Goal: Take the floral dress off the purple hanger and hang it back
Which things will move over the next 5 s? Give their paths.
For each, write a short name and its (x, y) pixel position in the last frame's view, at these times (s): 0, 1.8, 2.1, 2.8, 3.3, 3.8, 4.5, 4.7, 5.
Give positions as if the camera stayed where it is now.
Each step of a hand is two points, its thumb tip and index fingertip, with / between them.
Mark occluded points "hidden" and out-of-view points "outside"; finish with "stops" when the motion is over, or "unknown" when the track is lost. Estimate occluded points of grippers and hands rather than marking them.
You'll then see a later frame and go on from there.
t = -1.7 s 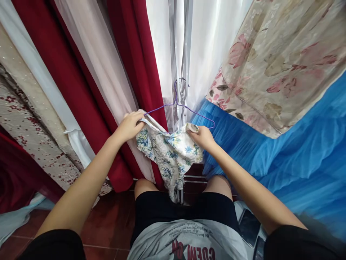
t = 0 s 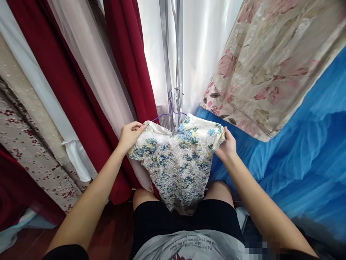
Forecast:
white and blue floral dress: (176, 160) (177, 150) (177, 152) (177, 155) (177, 155) (181, 151) (182, 157) (184, 156) (178, 150)
purple wire hanger: (173, 116) (190, 103) (180, 111) (186, 113) stops
right hand: (225, 123)/(215, 125) (211, 131)/(217, 115) (212, 132)/(212, 111) (187, 166)/(188, 173) (197, 172)/(198, 177) (193, 165)/(195, 170) (189, 127)/(191, 131) (189, 125)/(192, 131) (184, 143)/(188, 147)

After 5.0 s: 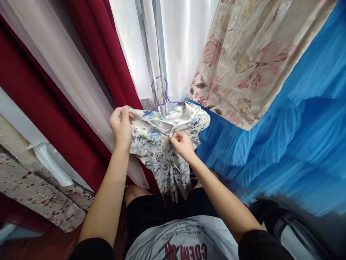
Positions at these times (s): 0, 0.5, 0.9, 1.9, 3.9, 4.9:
white and blue floral dress: (165, 147) (181, 153) (192, 166) (174, 168) (170, 153) hidden
left hand: (126, 105)/(129, 113) (152, 146)/(154, 151) (194, 158)/(195, 165) (137, 171)/(137, 173) (126, 133)/(128, 134) unknown
right hand: (171, 139)/(175, 142) (194, 153)/(196, 158) (198, 161)/(195, 165) (189, 147)/(187, 146) (210, 113)/(194, 119) (218, 254)/(177, 217)

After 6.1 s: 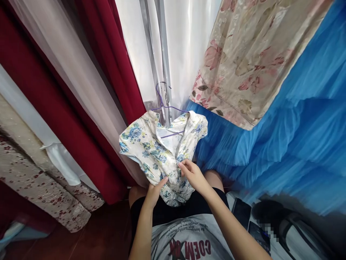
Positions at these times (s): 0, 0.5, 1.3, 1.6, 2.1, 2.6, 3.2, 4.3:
white and blue floral dress: (165, 153) (167, 154) (169, 151) (169, 151) (168, 153) (174, 147) (182, 179) (161, 155)
left hand: (165, 177)/(161, 167) (154, 177)/(147, 172) (180, 179)/(184, 177) (178, 162)/(177, 159) (157, 112)/(159, 116) (134, 141)/(132, 147) (193, 152)/(194, 152) (125, 143)/(123, 144)
right hand: (180, 164)/(182, 171) (183, 162)/(184, 170) (168, 118)/(166, 122) (169, 124)/(169, 130) (170, 132)/(173, 137) (174, 149)/(178, 155) (182, 166)/(180, 166) (176, 134)/(176, 127)

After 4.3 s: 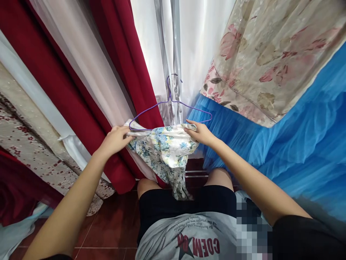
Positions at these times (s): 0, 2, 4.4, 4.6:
white and blue floral dress: (169, 150) (179, 149) (179, 143) (182, 145)
purple wire hanger: (171, 110) (171, 110) (181, 105) (184, 103)
left hand: (134, 137)/(132, 138) (136, 133)/(137, 133) (160, 155)/(171, 151) (172, 159)/(174, 154)
right hand: (185, 129)/(185, 122) (220, 117)/(206, 122) (212, 175)/(201, 178) (193, 160)/(190, 162)

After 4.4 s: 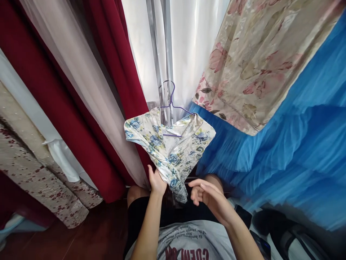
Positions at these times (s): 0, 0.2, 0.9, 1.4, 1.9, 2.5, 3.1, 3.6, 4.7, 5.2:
white and blue floral dress: (171, 149) (173, 151) (171, 153) (174, 152) (173, 152) (174, 155) (173, 144) (195, 155) (179, 197) (170, 164)
left hand: (151, 161)/(163, 157) (162, 165)/(165, 160) (170, 171)/(168, 165) (173, 172)/(171, 167) (181, 171)/(183, 173) (168, 131)/(171, 121) (123, 128)/(126, 132) (169, 150)/(170, 151) (169, 196)/(162, 202) (139, 145)/(144, 148)
right hand: (199, 182)/(189, 186) (182, 167)/(179, 168) (177, 165)/(180, 172) (178, 169)/(181, 175) (176, 133)/(181, 141) (175, 122)/(180, 128) (171, 143)/(176, 147) (210, 154)/(212, 159) (181, 185)/(177, 180) (191, 142)/(186, 137)

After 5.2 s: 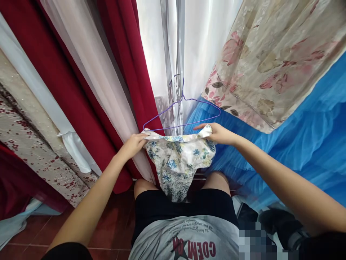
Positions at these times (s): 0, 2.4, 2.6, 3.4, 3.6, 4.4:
white and blue floral dress: (178, 159) (183, 150) (182, 147) hidden hidden (171, 150)
purple wire hanger: (183, 109) (183, 109) (185, 100) hidden hidden (176, 109)
left hand: (148, 140)/(152, 143) (140, 124)/(142, 125) (137, 120)/(138, 119) unknown
right hand: (200, 137)/(195, 133) (237, 114)/(234, 123) (226, 115)/(223, 119) (234, 251)/(215, 206) (224, 235)/(209, 207) (195, 178)/(188, 176)

